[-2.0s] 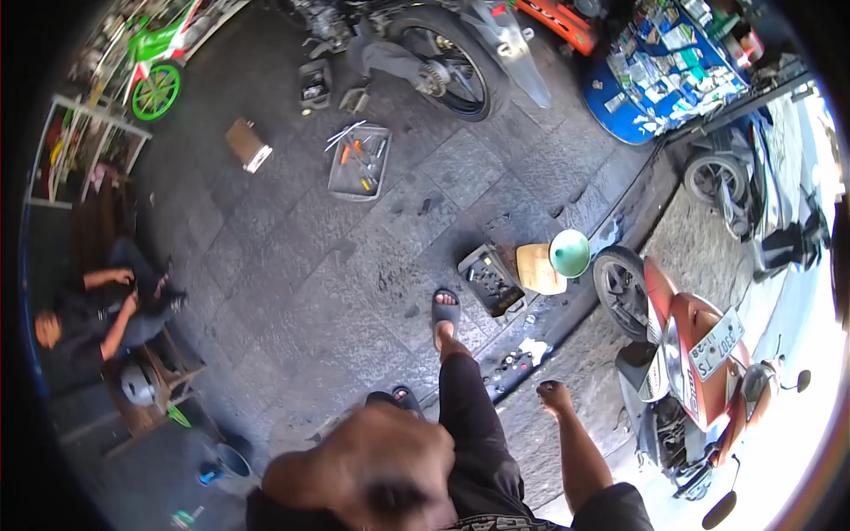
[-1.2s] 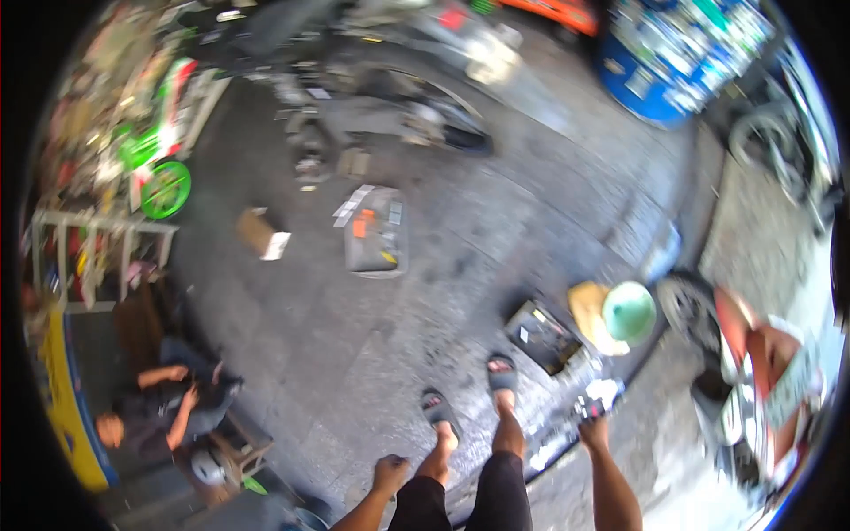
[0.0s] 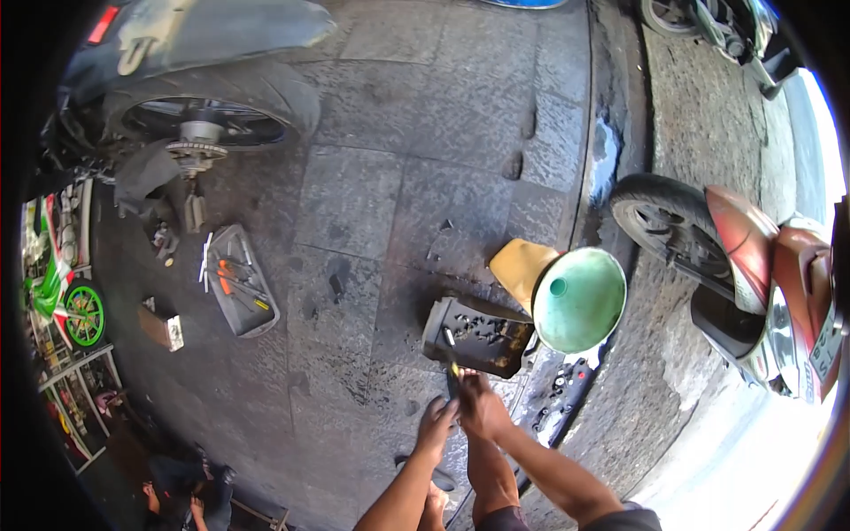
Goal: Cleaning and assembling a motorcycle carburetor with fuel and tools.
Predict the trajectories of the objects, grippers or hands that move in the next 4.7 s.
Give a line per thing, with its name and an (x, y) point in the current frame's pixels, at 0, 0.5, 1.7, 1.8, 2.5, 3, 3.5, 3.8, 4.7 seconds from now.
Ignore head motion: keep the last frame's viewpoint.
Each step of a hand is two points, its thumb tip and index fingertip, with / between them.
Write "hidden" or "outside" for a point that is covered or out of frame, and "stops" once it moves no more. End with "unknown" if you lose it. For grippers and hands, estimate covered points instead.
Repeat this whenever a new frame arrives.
green funnel with blue spout: (579, 300) (592, 298) (70, 356) (70, 334) (109, 248) (99, 216) (121, 228) stops
yellowish plastic jerrycan with red string: (521, 269) (528, 272) (135, 317) (129, 297) (115, 256) (128, 258) (136, 272) (137, 268) (123, 259)
small cleaning brush: (456, 372) (566, 281) (81, 366) (76, 348) hidden hidden (147, 216) (132, 220) (167, 222)
left hand: (451, 403)/(456, 404) (571, 304)/(538, 269) (72, 361)/(76, 359) (69, 338)/(75, 337) (107, 253)/(111, 254) (101, 277)/(105, 273) (139, 219)/(142, 220) (124, 223)/(127, 223) (149, 226)/(149, 224)
right hand: (464, 403)/(463, 391) (573, 326)/(579, 306) (121, 341)/(119, 321) (115, 321)/(115, 301) (109, 275)/(117, 260) (126, 270)/(131, 258) (130, 267)/(132, 258) (130, 267)/(132, 256) (129, 281)/(123, 263)

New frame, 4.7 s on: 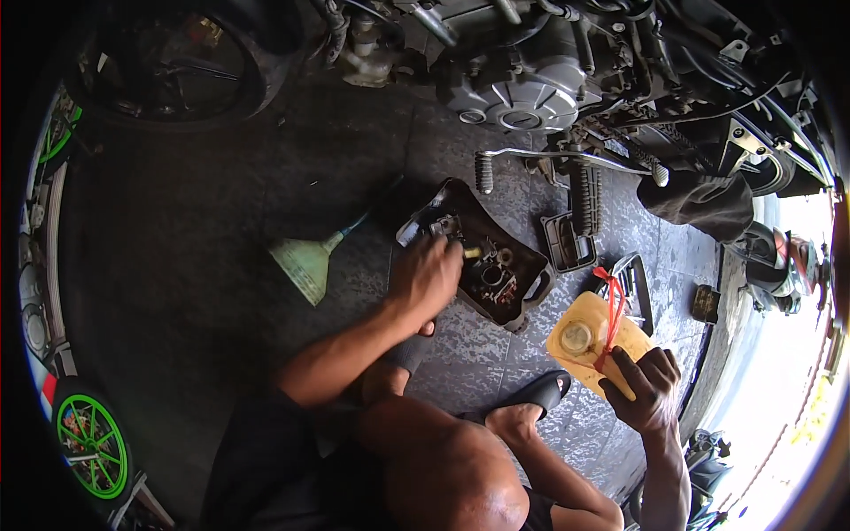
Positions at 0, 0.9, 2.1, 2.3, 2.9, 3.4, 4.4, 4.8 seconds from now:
yellowish plastic jerrycan with red string: (596, 345) (545, 317) (544, 318) (545, 325) (572, 326) (576, 321) (624, 389) (647, 398)
small cleaning brush: (469, 252) hidden (436, 215) (436, 215) (436, 215) (436, 215) hidden hidden
left hand: (460, 262)/(453, 257) (501, 237)/(504, 250) (511, 235)/(507, 253) (502, 229)/(503, 252) (497, 234)/(512, 251) (517, 242)/(509, 251) (501, 225)/(491, 228) (431, 198)/(422, 201)
right hand: (606, 381)/(617, 349) (541, 302)/(546, 300) (533, 303)/(548, 297) (541, 302)/(554, 298) (536, 308)/(542, 307) (538, 304)/(542, 307) (654, 397)/(673, 364) (685, 415)/(701, 380)

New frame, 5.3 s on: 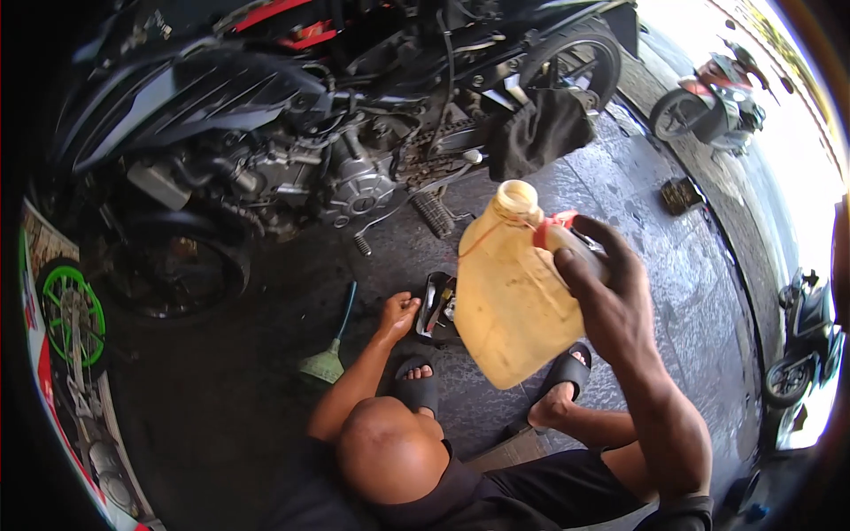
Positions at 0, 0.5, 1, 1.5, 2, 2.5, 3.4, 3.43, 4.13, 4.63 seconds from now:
yellowish plastic jerrycan with red string: (521, 295) (402, 294) (386, 311) (358, 310) (352, 310) (353, 312) (346, 311) (346, 311) (344, 306) (353, 309)
black cut-open jug tray of carburetor parts: (441, 305) (441, 305) (441, 305) (441, 305) (441, 305) (441, 305) (441, 305) (441, 305) (441, 305) (466, 322)
left hand: (418, 298)/(411, 296) (416, 331)/(408, 279) (427, 324)/(438, 293) (448, 324)/(453, 305) (463, 317)/(457, 305) (452, 329)/(458, 311) (455, 322)/(461, 303) (455, 321)/(461, 302) (464, 307)/(463, 300) (457, 322)/(461, 303)
right hand: (562, 253)/(575, 229) (432, 301)/(459, 272) (491, 268)/(475, 268) (462, 282)/(451, 283) (457, 285)/(447, 286) (457, 285)/(451, 293) (438, 295)/(431, 302) (439, 295)/(432, 302) (436, 295)/(432, 301) (460, 290)/(454, 301)

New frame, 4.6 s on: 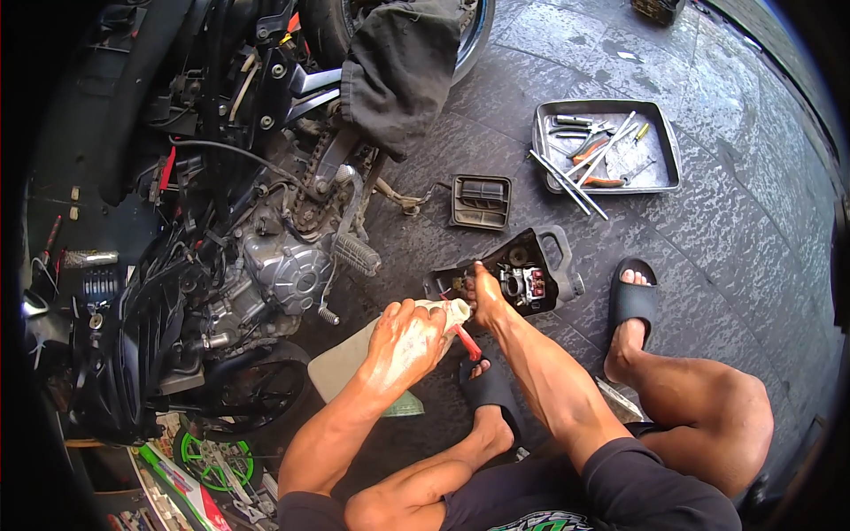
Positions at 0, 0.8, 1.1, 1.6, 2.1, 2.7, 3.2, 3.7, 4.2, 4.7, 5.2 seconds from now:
yellowish plastic jerrycan with red string: (371, 356) (336, 383) (326, 393) (322, 394) stops
black cut-open jug tray of carburetor parts: (513, 277) (494, 288) (499, 283) (509, 274) stops
round black carburetor diaphragm slide: hidden hidden hidden hidden hidden hidden hidden (498, 304) (487, 303) (477, 301) (467, 300)
low wooden stool: (619, 401) (619, 401) (619, 401) (619, 401) (619, 401) (619, 401) (619, 401) (579, 462) (551, 475) hidden hidden
left hand: (442, 341)/(434, 322) (309, 406)/(289, 393) (292, 422)/(279, 419) (282, 408)/(270, 406) (470, 272)/(491, 275) (437, 268)/(450, 273) (444, 273)/(445, 270) (468, 291)/(474, 285) (417, 290)/(418, 283) (429, 324)/(428, 319) (468, 308)/(465, 297)
right hand: (473, 265)/(470, 282) (479, 258)/(485, 274) (484, 257)/(488, 275) (501, 254)/(467, 263) (488, 265)/(478, 279) (486, 276)/(483, 265) (494, 339)/(500, 338) (573, 440)/(578, 439) (571, 336)/(573, 330) (665, 266)/(662, 249) (650, 322)/(647, 318)

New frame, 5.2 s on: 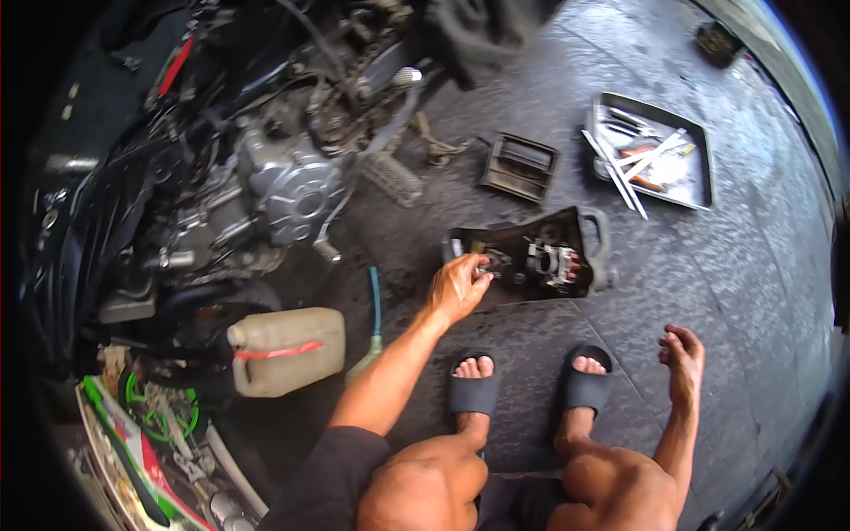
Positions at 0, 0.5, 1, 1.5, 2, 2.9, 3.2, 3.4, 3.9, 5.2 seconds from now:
round black carburetor diaphragm slide: (486, 269) (511, 271) (511, 263) (523, 281) (548, 291) (593, 284) (606, 279) (609, 279) (615, 277) (472, 259)
left hand: (485, 279)/(482, 265) (515, 288)/(518, 266) (502, 251)/(507, 261) (505, 264)/(522, 259) (520, 257)/(542, 252) (566, 312)/(561, 259) (573, 308)/(567, 287) (577, 304)/(581, 290) (577, 302)/(583, 286) (450, 263)/(450, 261)
right hand: (669, 332)/(665, 327) (610, 289)/(607, 284) (570, 282)/(565, 279) (546, 273)/(529, 258) (577, 295)/(562, 289) (621, 302)/(596, 271) (620, 303)/(603, 271) (613, 301)/(599, 271) (617, 302)/(611, 262) (565, 282)/(565, 271)

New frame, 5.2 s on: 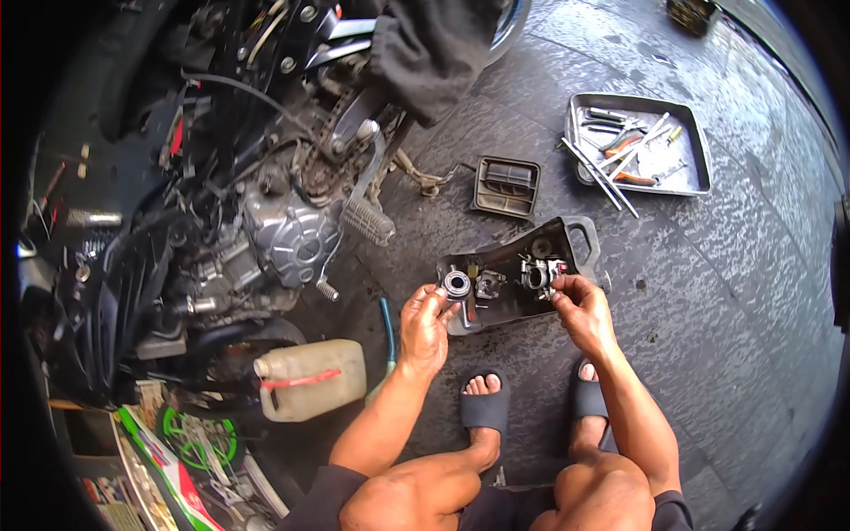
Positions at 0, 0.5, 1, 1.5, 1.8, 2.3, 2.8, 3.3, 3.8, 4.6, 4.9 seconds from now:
green funnel with blue spout: (380, 385) (380, 385) (380, 385) (412, 398) (425, 396) (339, 464) (186, 419) (227, 375) (236, 371) stops
round black carburetor diaphragm slide: (456, 284) (498, 289) hidden hidden hidden hidden hidden hidden hidden hidden hidden
left hand: (438, 290)/(438, 288) (501, 291)/(495, 295) (428, 316)/(425, 316) (408, 349)/(401, 353) (427, 352)/(418, 353) (331, 409)/(324, 407) (219, 392)/(216, 390) (267, 370)/(261, 360) (389, 347)/(384, 341) (353, 305)/(352, 313) (353, 305)/(357, 313)
right hand: (555, 294)/(555, 283) (568, 291)/(561, 261) (566, 294)/(565, 264) (576, 289)/(576, 255) (585, 286)/(588, 252) (597, 291)/(600, 268) (575, 304)/(578, 289) (576, 325)/(579, 307) (591, 304)/(595, 289) (621, 269)/(623, 269) (659, 320)/(661, 324)

